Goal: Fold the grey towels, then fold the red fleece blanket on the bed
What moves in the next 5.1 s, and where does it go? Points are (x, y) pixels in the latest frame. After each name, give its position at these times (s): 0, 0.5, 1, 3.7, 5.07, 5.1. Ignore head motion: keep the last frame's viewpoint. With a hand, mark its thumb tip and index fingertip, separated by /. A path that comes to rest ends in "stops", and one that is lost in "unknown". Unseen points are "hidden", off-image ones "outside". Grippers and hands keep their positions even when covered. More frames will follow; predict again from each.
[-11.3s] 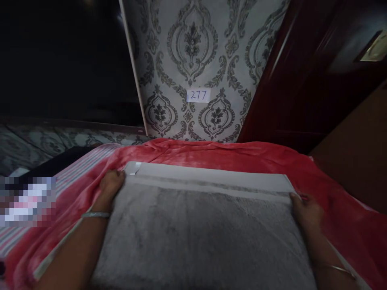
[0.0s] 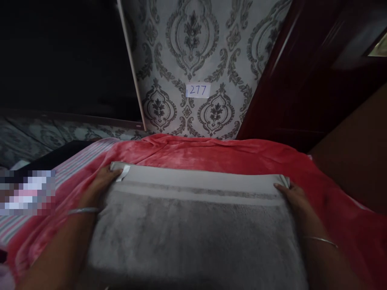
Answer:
grey towel: (195, 227) (197, 232) (200, 236) (198, 238) (194, 229) (194, 229)
right hand: (275, 182)/(279, 184) (289, 181)/(293, 180) (337, 170)/(345, 174) (330, 238)/(318, 226) (112, 224)/(115, 202) (113, 227)/(116, 204)

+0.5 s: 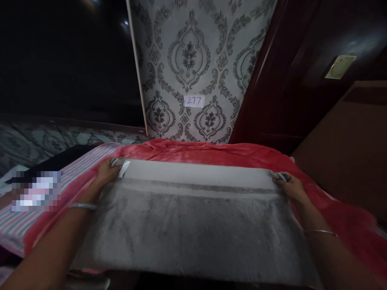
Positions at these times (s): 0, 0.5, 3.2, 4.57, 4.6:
left hand: (121, 166)/(119, 164) (95, 149)/(89, 149) (92, 196)/(95, 196) (129, 192)/(135, 180) (128, 192)/(134, 179)
right hand: (272, 177)/(275, 176) (303, 164)/(310, 168) (301, 219)/(295, 213) (120, 216)/(122, 197) (120, 219)/(122, 200)

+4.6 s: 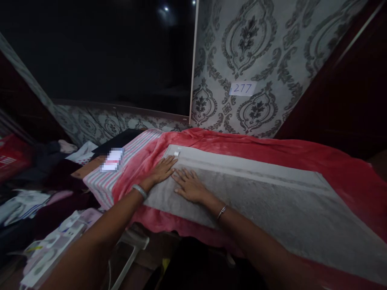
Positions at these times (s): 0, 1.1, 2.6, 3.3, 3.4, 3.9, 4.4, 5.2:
left hand: (174, 169)/(177, 160) (214, 177)/(218, 169) (273, 184)/(280, 177) (277, 185)/(281, 174) (277, 186)/(282, 176) outside/(368, 286) (308, 207)/(311, 193) (254, 196)/(256, 184)
right hand: (174, 189)/(172, 175) (233, 244)/(221, 218) (293, 238)/(283, 211) (320, 215)/(326, 203) (329, 228)/(337, 216) (338, 206)/(328, 196) (314, 194)/(317, 185) (317, 199)/(318, 190)

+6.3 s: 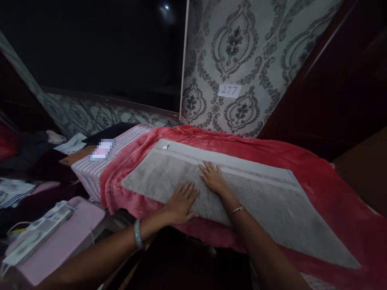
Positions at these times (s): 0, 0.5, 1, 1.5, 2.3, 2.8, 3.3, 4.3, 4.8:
grey towel: (227, 193) (227, 193) (227, 193) (227, 193) (223, 188) (224, 192) (233, 194) (250, 197) (249, 195)
left hand: (199, 214)/(201, 191) (191, 193)/(189, 178) (174, 177)/(170, 165) (146, 174)/(139, 165) (150, 163)/(148, 157) (148, 161)/(145, 158) unknown
right hand: (201, 175)/(199, 165) (203, 176)/(199, 166) (202, 176)/(199, 167) (201, 176)/(199, 167) (200, 176)/(198, 167) (201, 176)/(198, 167) (214, 167)/(208, 163) (219, 168)/(217, 162) (226, 170)/(224, 163)

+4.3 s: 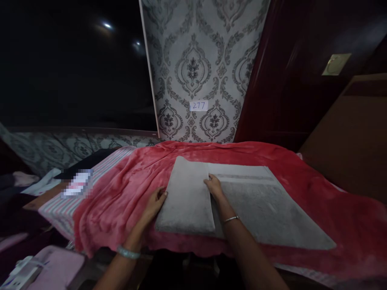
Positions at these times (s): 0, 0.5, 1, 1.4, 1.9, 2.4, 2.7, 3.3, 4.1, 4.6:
left hand: (167, 192)/(166, 188) (171, 195)/(171, 188) (174, 198)/(174, 188) (177, 200)/(176, 189) (177, 200)/(176, 189) (178, 201)/(176, 189) (178, 201)/(176, 190) (191, 180)/(188, 170) (192, 172)/(188, 165) (196, 186)/(193, 174)

